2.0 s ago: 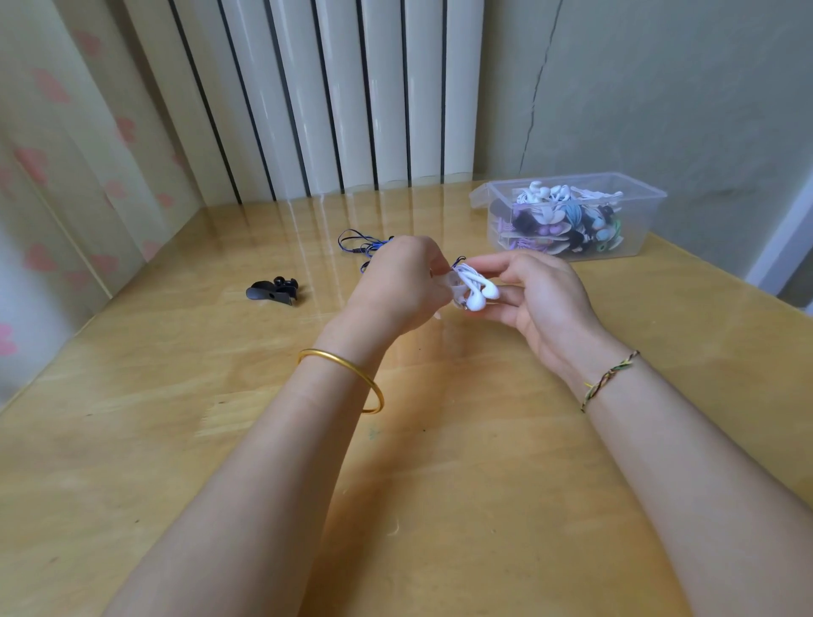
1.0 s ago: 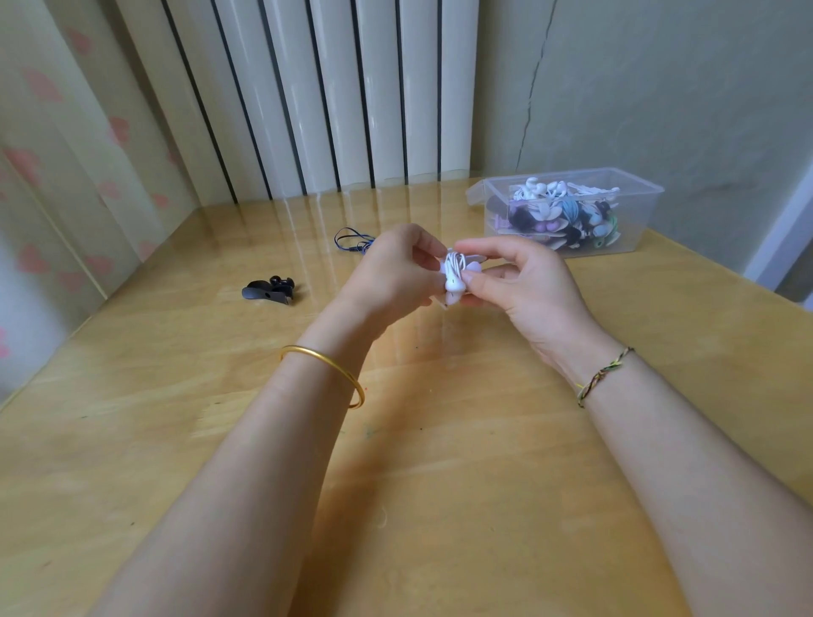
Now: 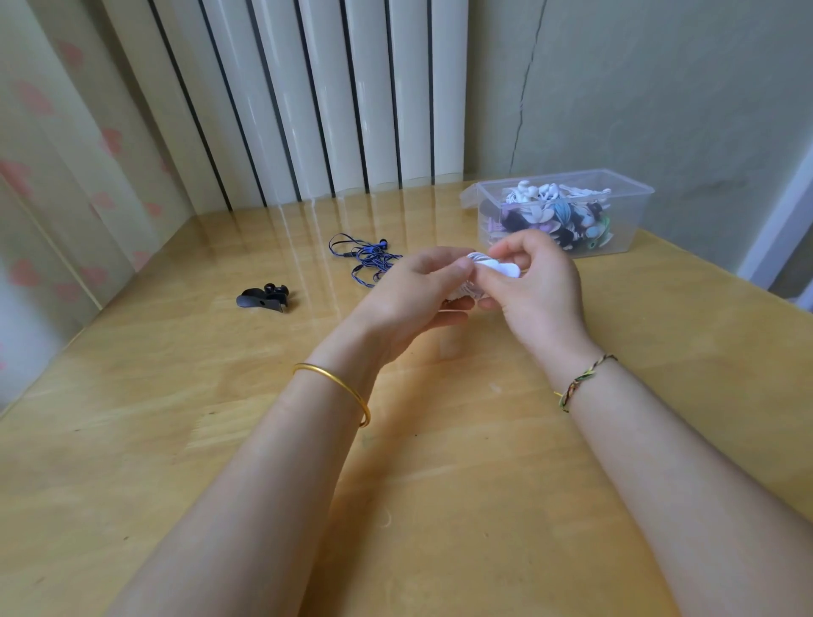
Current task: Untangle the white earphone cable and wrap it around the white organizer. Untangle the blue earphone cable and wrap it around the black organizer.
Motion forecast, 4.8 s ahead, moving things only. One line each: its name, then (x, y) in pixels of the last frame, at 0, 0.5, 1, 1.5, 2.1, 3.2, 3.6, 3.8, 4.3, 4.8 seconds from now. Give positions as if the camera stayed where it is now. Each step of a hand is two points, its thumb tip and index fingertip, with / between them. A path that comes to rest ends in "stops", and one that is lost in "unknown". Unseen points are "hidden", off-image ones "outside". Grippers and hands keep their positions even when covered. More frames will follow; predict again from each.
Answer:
white earphones wound on white organizer: (488, 270) (450, 266) (459, 265) (464, 268) (454, 264) (594, 160) (573, 181) stops
blue earphones: (367, 256) (367, 256) (367, 256) (367, 256) (367, 256) (367, 256) (367, 256) (367, 256) (379, 263) (432, 242)
left hand: (462, 264)/(483, 261) (428, 251)/(442, 244) (437, 245)/(450, 241) (447, 279)/(459, 241) (440, 241)/(447, 256) (508, 169)/(525, 154) (462, 184)/(474, 166) (399, 226)/(411, 206) (332, 290)/(343, 264) (397, 229)/(408, 233)
right hand: (463, 262)/(489, 254) (472, 280)/(472, 262) (463, 270)/(469, 261) (472, 267)/(480, 260) (460, 266)/(467, 259) (629, 153)/(621, 153) (611, 161)/(595, 174) (490, 194)/(463, 196) (405, 274)/(407, 277) (454, 219)/(440, 233)

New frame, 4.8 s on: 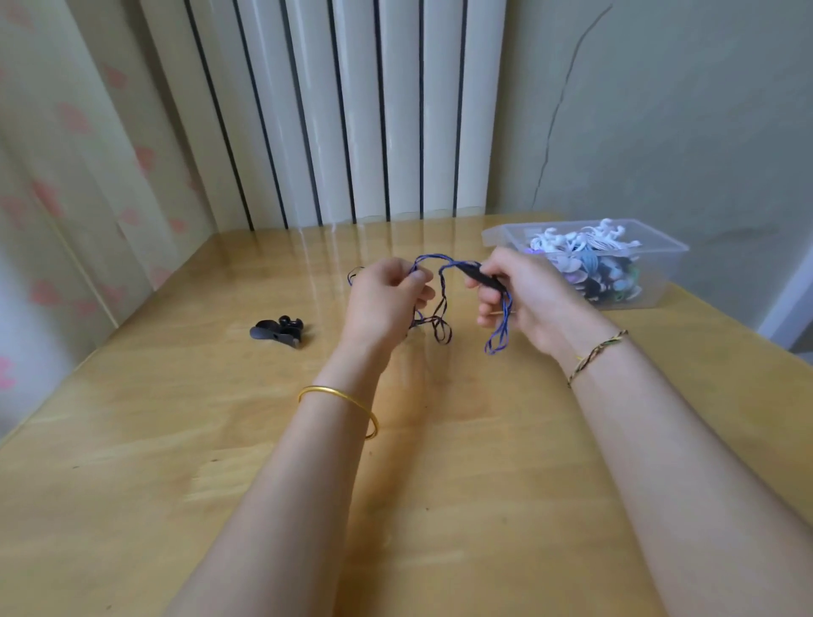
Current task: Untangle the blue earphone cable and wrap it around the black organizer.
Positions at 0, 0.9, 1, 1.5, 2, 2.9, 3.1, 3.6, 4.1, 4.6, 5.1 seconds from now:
blue earphones: (453, 286) (430, 314) (431, 316) (457, 355) (419, 348) (426, 339) (436, 328) (441, 345) (468, 384) (507, 338) (427, 342)
left hand: (419, 275)/(431, 280) (335, 281)/(345, 270) (346, 256)/(360, 250) (424, 347)/(410, 392) (368, 339)/(363, 345) (380, 281)/(380, 279) (397, 298)/(397, 301) (362, 238)/(376, 227) (402, 261)/(411, 253) (511, 325)/(501, 343) (347, 207)/(369, 209)
right hand: (479, 270)/(464, 284) (486, 254)/(513, 266) (463, 282)/(488, 284) (505, 349)/(506, 336) (471, 333)/(450, 328) (457, 283)/(447, 297) (490, 256)/(487, 263) (450, 276)/(459, 306) (460, 354)/(488, 355) (539, 180)/(516, 194) (493, 327)/(497, 335)

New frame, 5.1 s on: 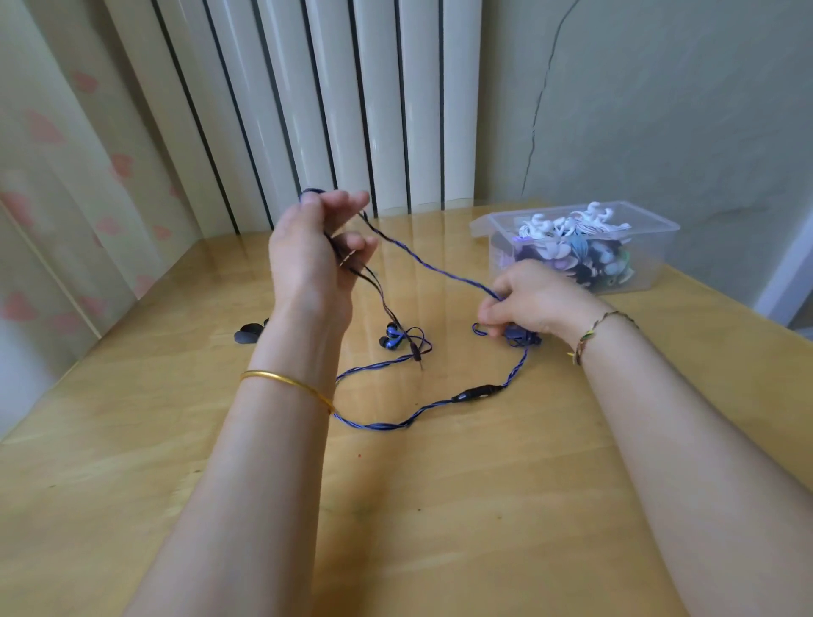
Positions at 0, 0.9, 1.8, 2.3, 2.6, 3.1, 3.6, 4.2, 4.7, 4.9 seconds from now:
blue earphones: (417, 337) (402, 337) (404, 325) (412, 332) (416, 333) (420, 343) (444, 361) (451, 349) (455, 357) (454, 356)
left hand: (323, 201)/(345, 202) (394, 251)/(407, 259) (415, 255)/(421, 289) (385, 293)/(393, 300) (349, 258)/(353, 272) (385, 281)/(370, 308) (376, 399)/(362, 392) (375, 353)/(383, 354) (380, 342)/(386, 342) (376, 307)/(379, 315)
right hand: (483, 318)/(487, 326) (496, 222)/(476, 234) (475, 180)/(492, 205) (509, 210)/(530, 215) (488, 323)/(518, 306) (492, 297)/(527, 315) (491, 343)/(492, 328) (456, 290)/(456, 304) (491, 254)/(485, 257) (493, 272)/(482, 274)

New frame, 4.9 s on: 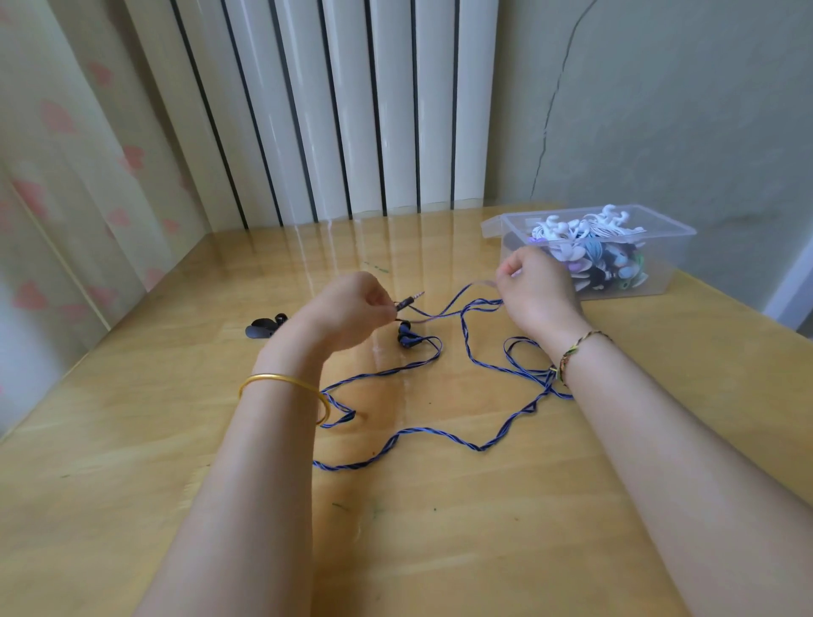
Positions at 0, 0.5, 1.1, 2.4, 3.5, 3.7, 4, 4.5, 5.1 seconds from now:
blue earphones: (467, 356) (445, 355) (503, 356) (511, 355) (463, 355) (485, 366) (480, 347) (476, 343) (422, 364)
left hand: (390, 305)/(393, 313) (397, 245)/(412, 232) (437, 257)/(455, 273) (436, 235)/(465, 242) (398, 199)/(424, 195) (392, 217)/(414, 225) (443, 223)/(451, 266) (354, 202)/(371, 209) (364, 203)/(380, 215)
right hand: (508, 272)/(497, 274) (413, 269)/(416, 237) (468, 201)/(461, 212) (457, 221)/(454, 235) (440, 261)/(430, 282) (441, 291)/(434, 309) (476, 224)/(469, 229) (479, 274)/(461, 297) (520, 288)/(500, 295)

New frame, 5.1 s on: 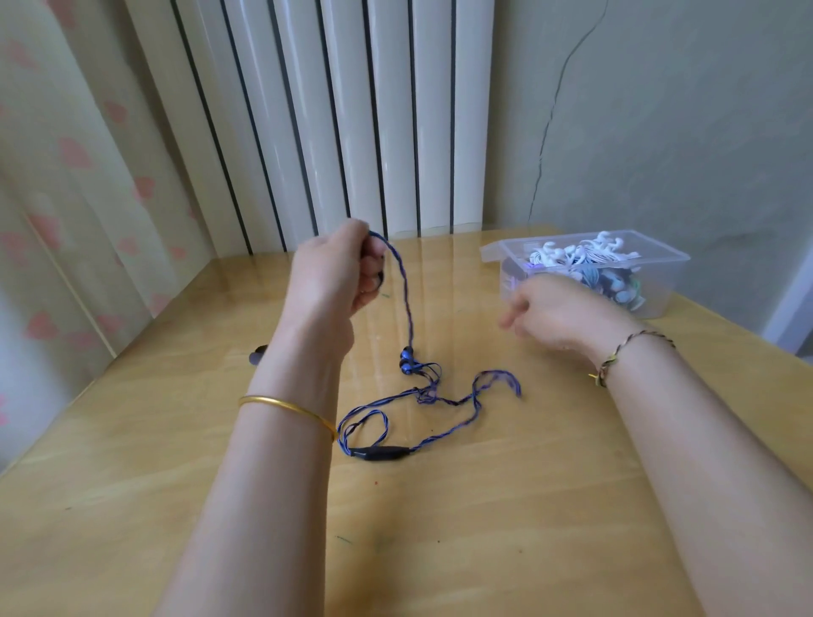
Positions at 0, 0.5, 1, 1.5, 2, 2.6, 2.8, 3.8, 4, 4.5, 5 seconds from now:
blue earphones: (423, 392) (442, 367) (497, 355) (500, 331) (470, 328) (424, 369) (459, 353) (523, 340) (430, 268) (443, 301) (432, 278)
left hand: (366, 236)/(382, 249) (379, 229)/(403, 222) (398, 234)/(419, 246) (387, 225)/(393, 251) (341, 221)/(355, 239) (364, 223)/(371, 238) (382, 227)/(392, 243) (419, 245)/(441, 264) (380, 233)/(396, 217) (348, 295)/(366, 274) (417, 276)/(435, 290)
right hand: (518, 314)/(499, 321) (440, 272)/(430, 295) (436, 305)/(430, 328) (470, 287)/(460, 293) (474, 304)/(478, 310) (471, 275)/(459, 291) (413, 264)/(407, 280) (465, 257)/(468, 274) (449, 287)/(445, 299) (468, 320)/(471, 308) (518, 257)/(525, 266)

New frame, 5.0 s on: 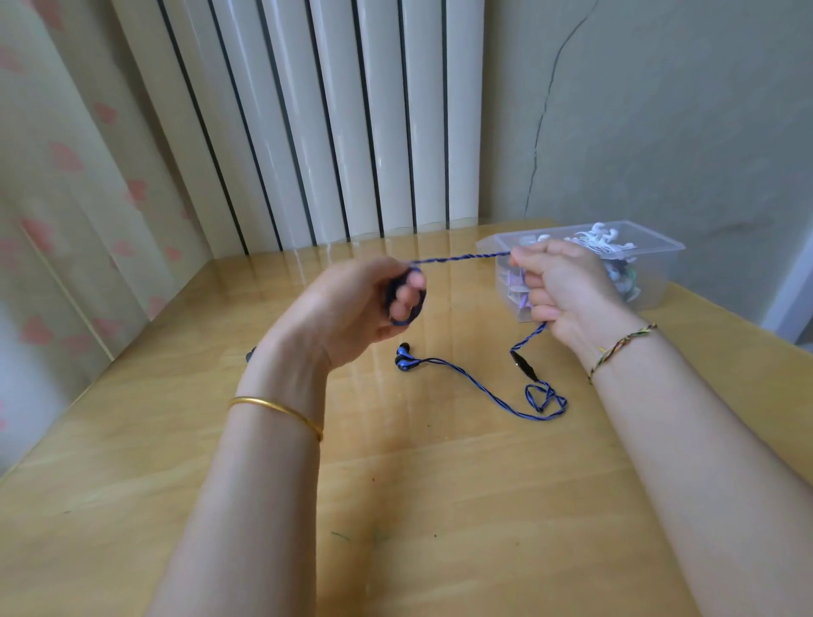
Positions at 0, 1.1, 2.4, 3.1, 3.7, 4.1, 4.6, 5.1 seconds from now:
blue earphones: (426, 274) (405, 266) (431, 275) (400, 247) (424, 276) (389, 251) (428, 293) (417, 274)
left hand: (409, 272)/(428, 285) (388, 235)/(413, 229) (430, 236)/(446, 247) (393, 280)/(420, 253) (429, 251)/(457, 271) (378, 244)/(405, 230) (437, 257)/(459, 295) (401, 245)/(403, 262)
right hand: (512, 251)/(519, 259) (429, 299)/(417, 322) (451, 266)/(444, 281) (441, 280)/(447, 304) (469, 237)/(463, 250) (431, 309)/(422, 334) (459, 236)/(456, 237) (444, 242)/(443, 251)

